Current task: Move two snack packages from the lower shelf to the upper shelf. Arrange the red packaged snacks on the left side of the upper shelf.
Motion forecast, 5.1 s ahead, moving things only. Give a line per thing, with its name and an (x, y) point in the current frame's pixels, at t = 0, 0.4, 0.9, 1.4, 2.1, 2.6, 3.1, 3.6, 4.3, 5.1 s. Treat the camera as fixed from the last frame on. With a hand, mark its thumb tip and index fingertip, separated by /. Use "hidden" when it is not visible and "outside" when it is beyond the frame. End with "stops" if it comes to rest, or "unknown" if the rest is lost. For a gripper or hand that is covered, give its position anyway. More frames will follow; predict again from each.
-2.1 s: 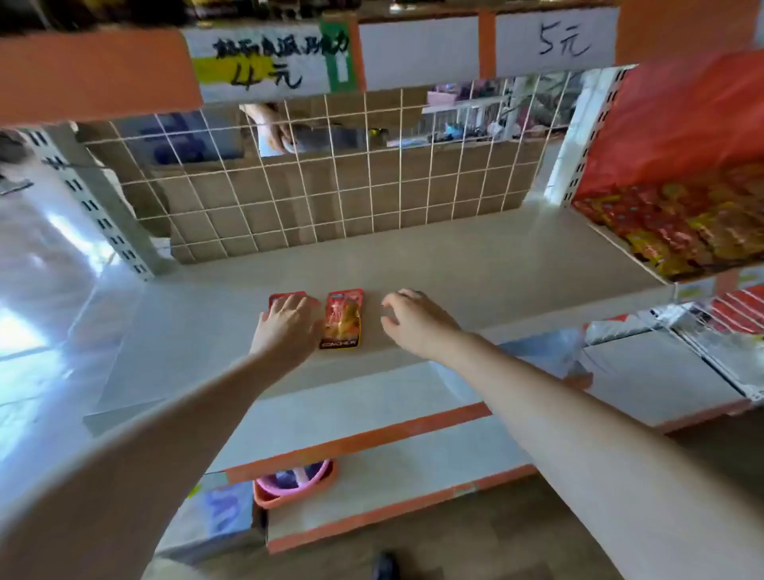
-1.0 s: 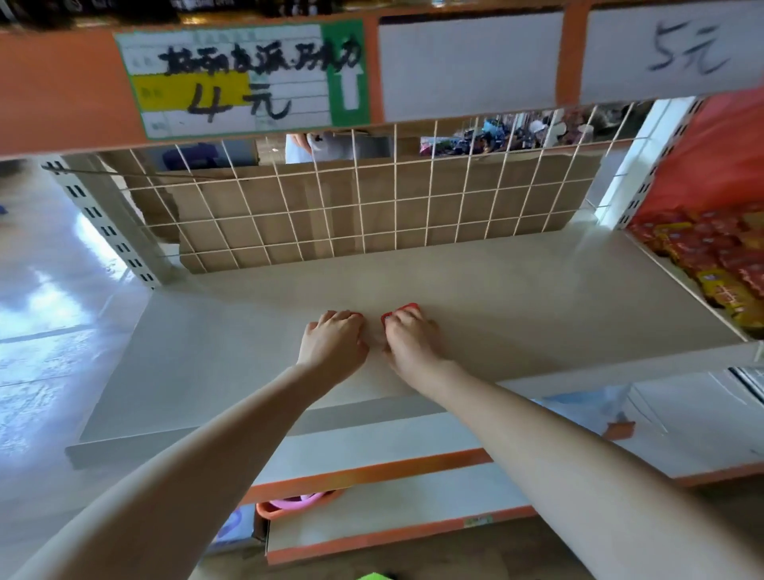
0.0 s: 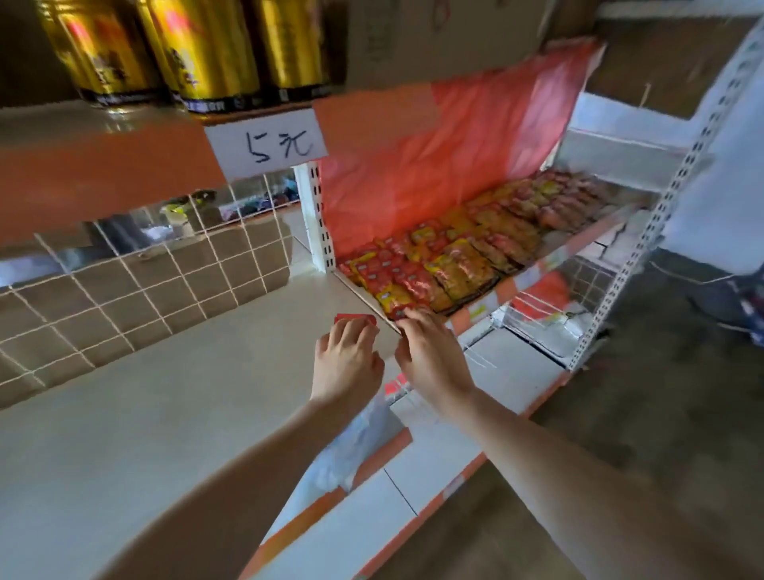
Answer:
red snack packet: (355, 325) (456, 275) (529, 249) (578, 229) (534, 213) (511, 224) (515, 227) (515, 230) (530, 243) hidden
red snack packet: (412, 321) (516, 285) (574, 260) (634, 236) (573, 204) (535, 217) (533, 218) (538, 218) (528, 237) (528, 237)
left hand: (372, 358)/(375, 336) (469, 303)/(468, 289) (540, 270)/(546, 256) (589, 246)/(588, 235) (552, 220)/(541, 211) (531, 233)/(518, 222) (538, 237)/(523, 223) (532, 232)/(521, 224) (516, 223)/(515, 213) (360, 268)/(356, 263)
right hand: (406, 348)/(401, 328) (499, 308)/(497, 292) (561, 274)/(561, 258) (617, 251)/(620, 238) (564, 218)/(559, 205) (531, 226)/(524, 219) (531, 231)/(528, 220) (536, 227)/(532, 221) (537, 219)/(534, 216) (407, 246)/(398, 245)

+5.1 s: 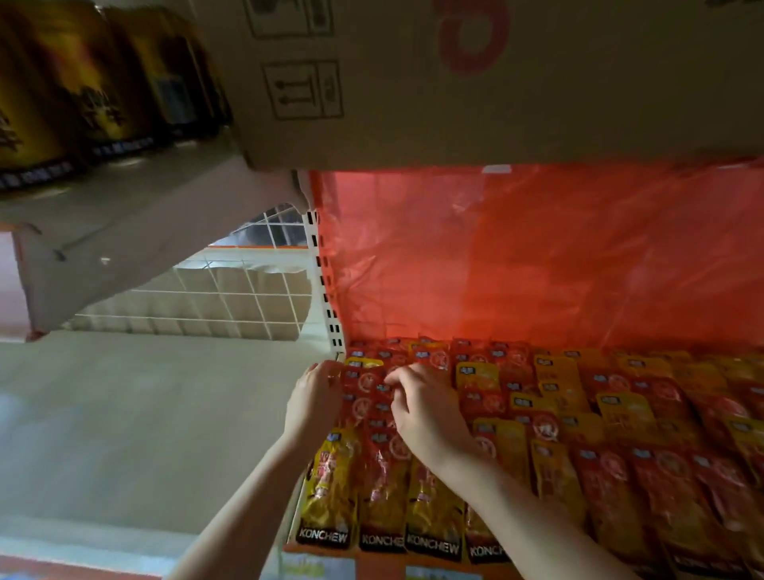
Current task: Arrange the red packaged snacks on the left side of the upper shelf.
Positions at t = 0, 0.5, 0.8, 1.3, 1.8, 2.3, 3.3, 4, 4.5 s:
yellow snack packet: (364, 362) (356, 361) (352, 360) (349, 339) (394, 334) (421, 387) (397, 388) stops
yellow snack packet: (330, 488) (330, 488) (330, 488) (330, 488) (330, 488) (329, 486) (350, 403) (435, 382) (436, 380)
left hand: (334, 376)/(343, 365) (339, 357)/(352, 369) (345, 360)/(350, 360) (331, 322)/(340, 316) (351, 324)/(357, 311) (345, 446)/(332, 422) (356, 357)/(351, 358) (393, 444)/(384, 408) (385, 431)/(377, 417)
right hand: (395, 389)/(386, 379) (359, 394)/(370, 362) (357, 390)/(368, 360) (364, 357)/(378, 335) (404, 307)/(404, 300) (442, 375)/(444, 343) (358, 404)/(371, 377) (445, 365)/(454, 359) (455, 382)/(457, 364)

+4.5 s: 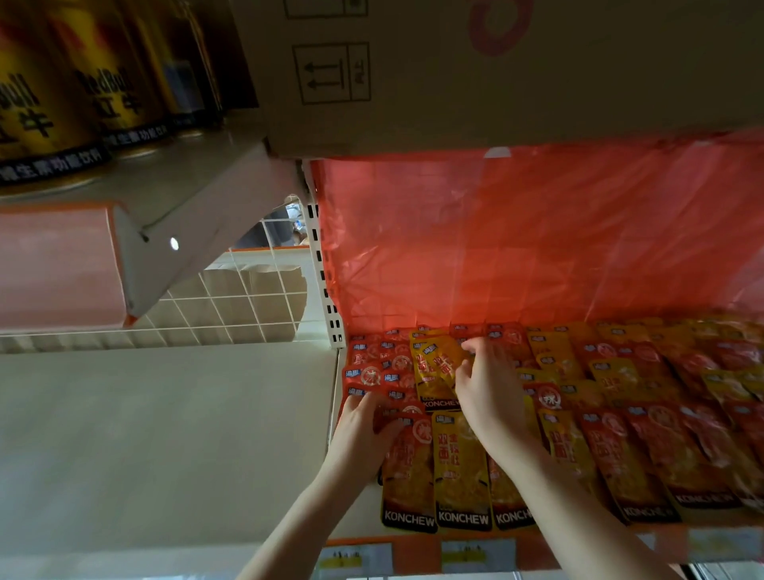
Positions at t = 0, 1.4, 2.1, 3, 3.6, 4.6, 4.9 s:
red snack packet: (408, 469) (353, 459) (349, 461) (351, 465) (349, 448) (360, 407) (360, 407)
red snack packet: hidden (404, 491) (404, 491) (405, 467) (387, 445) (350, 476) (351, 475)
left hand: (402, 417)/(392, 405) (321, 410)/(332, 398) (346, 390)/(340, 396) (356, 414)/(347, 406) (349, 390)/(348, 392) (327, 402)/(338, 397) (338, 386)/(343, 377)
right hand: (464, 363)/(464, 346) (345, 409)/(346, 400) (363, 412)/(356, 401) (402, 415)/(381, 389) (390, 385)/(374, 387) (360, 423)/(344, 412) (395, 414)/(383, 405)

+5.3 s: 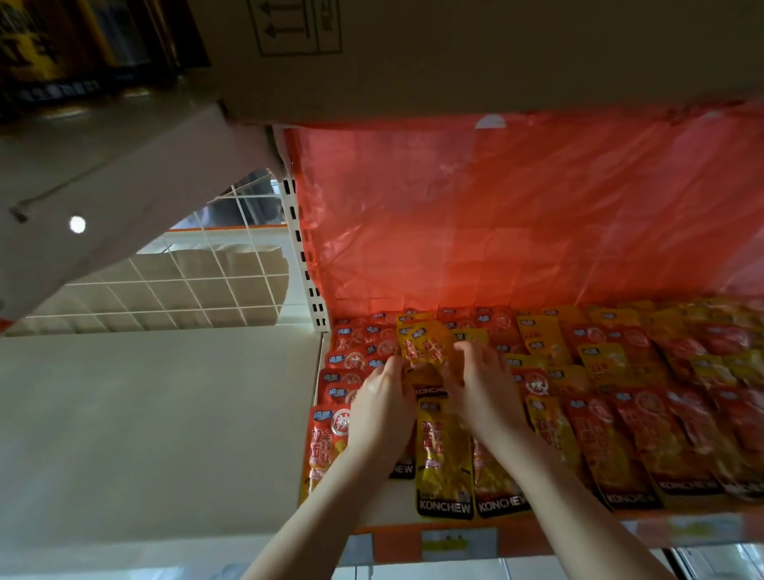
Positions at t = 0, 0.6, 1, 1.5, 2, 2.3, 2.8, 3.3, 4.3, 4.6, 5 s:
yellow snack packet: (418, 359) (439, 335) (468, 333) (526, 361) stops
yellow snack packet: (434, 348) (441, 327) (499, 329) (572, 345) (620, 344) (625, 355) (625, 355) (625, 355) hidden hidden hidden
yellow snack packet: (444, 458) (444, 458) (444, 458) (448, 451) (449, 419) (489, 383) (563, 352) (577, 372) (577, 372) hidden hidden
yellow snack packet: hidden hidden hidden (436, 371) (436, 371) (436, 371) (436, 371) (436, 373) (476, 320) (535, 327) (562, 349)
left hand: (404, 372)/(405, 355) (411, 358)/(419, 327) (451, 354)/(448, 336) (447, 413)/(435, 367) (422, 362)/(423, 348) (447, 334)/(450, 325) (416, 377)/(415, 360) (419, 364)/(421, 342) (432, 307)/(438, 284) (420, 328)/(430, 318) (404, 316)/(416, 311)
right hand: (444, 368)/(457, 347) (433, 365)/(459, 320) (474, 335)/(480, 317) (545, 358)/(577, 330) (541, 356)/(538, 342) (464, 400)/(468, 377) (558, 385)/(587, 350) (472, 366)/(465, 347) (477, 326)/(482, 323) (533, 340)/(555, 312) (570, 358)/(579, 340)

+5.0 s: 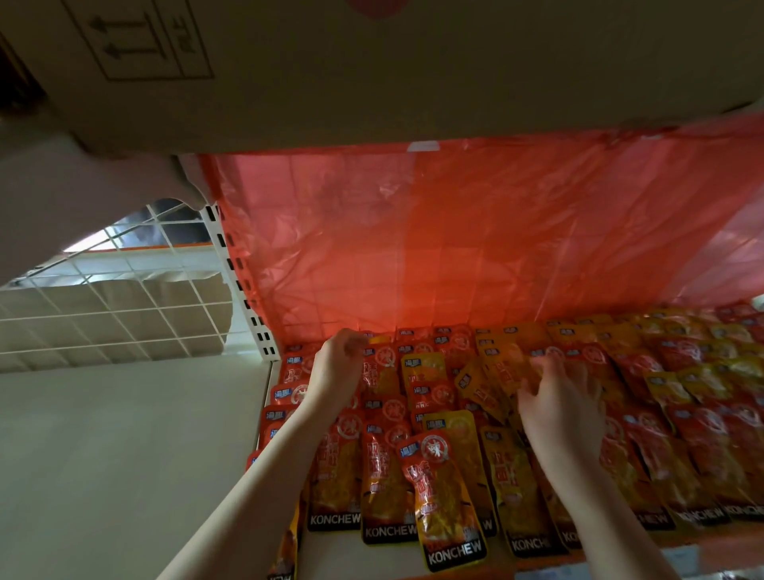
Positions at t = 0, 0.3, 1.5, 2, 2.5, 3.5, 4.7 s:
yellow snack packet: (516, 377) (530, 384) (530, 384) hidden hidden hidden hidden
yellow snack packet: (378, 340) (379, 339) (417, 310) (525, 372) (537, 383) stops
red snack packet: (388, 483) (388, 483) (388, 483) (388, 483) (397, 487) (372, 483) (345, 505)
left hand: (355, 345)/(368, 337) (357, 342)/(366, 325) (363, 312)/(365, 291) (381, 443)/(373, 413) (400, 448)/(373, 407) (335, 454)/(327, 418) (262, 460)/(262, 445)
right hand: (525, 384)/(534, 364) (438, 354)/(435, 338) (407, 317)/(411, 309) (520, 377)/(548, 350) (445, 432)/(446, 404) (359, 464)/(378, 403) (301, 469)/(293, 437)

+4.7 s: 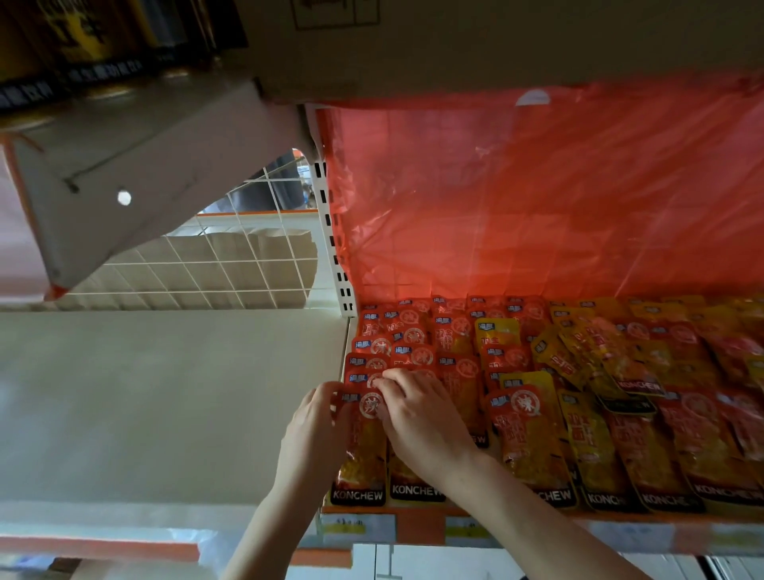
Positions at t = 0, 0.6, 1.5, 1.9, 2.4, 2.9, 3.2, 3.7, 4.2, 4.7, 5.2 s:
left hand: (351, 395)/(349, 383) (418, 423)/(419, 394) (447, 383)/(432, 368) (412, 321)/(412, 311) (407, 311)/(424, 299) (393, 296)/(403, 288) (402, 306)/(405, 304) (417, 308)/(418, 302) (423, 318)/(426, 303) (451, 459)/(462, 392) (464, 438)/(479, 385)
right hand: (383, 407)/(376, 380) (420, 437)/(424, 395) (449, 343)/(443, 333) (436, 336)/(443, 312) (442, 314)/(440, 304) (414, 313)/(420, 314) (409, 319)/(422, 320) (455, 312)/(443, 304) (473, 282)/(458, 275) (514, 395)/(502, 375) (531, 425)/(522, 388)

